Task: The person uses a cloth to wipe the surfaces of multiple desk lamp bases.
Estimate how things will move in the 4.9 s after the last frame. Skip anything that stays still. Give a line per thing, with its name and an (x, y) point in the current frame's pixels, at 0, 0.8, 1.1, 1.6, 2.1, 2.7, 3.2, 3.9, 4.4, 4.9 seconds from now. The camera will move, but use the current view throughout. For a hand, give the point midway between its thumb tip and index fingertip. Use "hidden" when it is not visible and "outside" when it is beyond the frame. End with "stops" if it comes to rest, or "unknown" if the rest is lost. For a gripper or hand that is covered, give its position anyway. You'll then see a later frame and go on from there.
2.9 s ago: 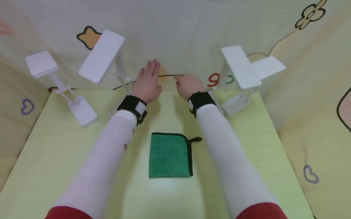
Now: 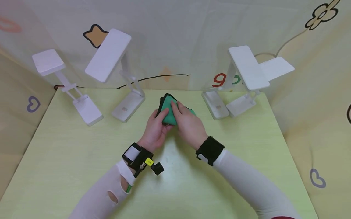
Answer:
green cloth with black trim: (172, 110) (177, 105) (178, 103) (181, 102) (186, 98) (170, 101) (153, 123) (154, 120) (147, 114) (152, 116)
white desk lamp with long rectangular head: (124, 74) (124, 74) (124, 73) (124, 73) (135, 80) (146, 83) stops
left hand: (170, 108) (126, 78) (131, 75) (133, 77) (139, 81) (147, 83) (146, 86) stops
right hand: (178, 112) (186, 104) (188, 103) (191, 101) (195, 97) (179, 102) (152, 123) (156, 122) (148, 118) (154, 118)

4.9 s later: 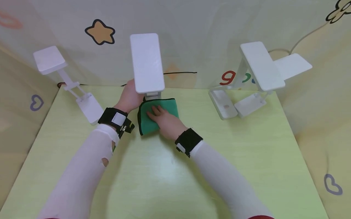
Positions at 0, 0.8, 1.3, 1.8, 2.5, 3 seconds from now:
green cloth with black trim: (157, 116) (153, 117) (156, 115) (155, 123) (162, 117) (156, 122)
right hand: (159, 117) (156, 120) (156, 116) (155, 125) (163, 118) (158, 126)

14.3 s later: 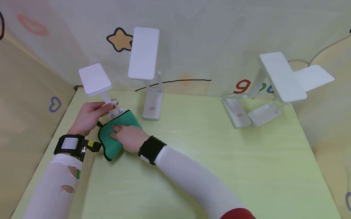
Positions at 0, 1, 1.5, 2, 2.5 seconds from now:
right hand: (123, 135) (123, 135) (125, 134) (125, 143) (124, 130)

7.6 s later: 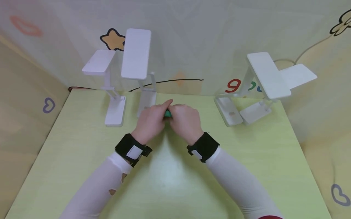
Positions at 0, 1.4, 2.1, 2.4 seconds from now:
green cloth with black trim: (167, 113) (170, 109) (181, 116) (185, 128)
white desk lamp with long rectangular head: (249, 90) (238, 90) (196, 98) (197, 99)
left hand: (171, 108) (168, 108) (186, 115) (193, 130)
right hand: (174, 116) (231, 95) (204, 103) (201, 102)

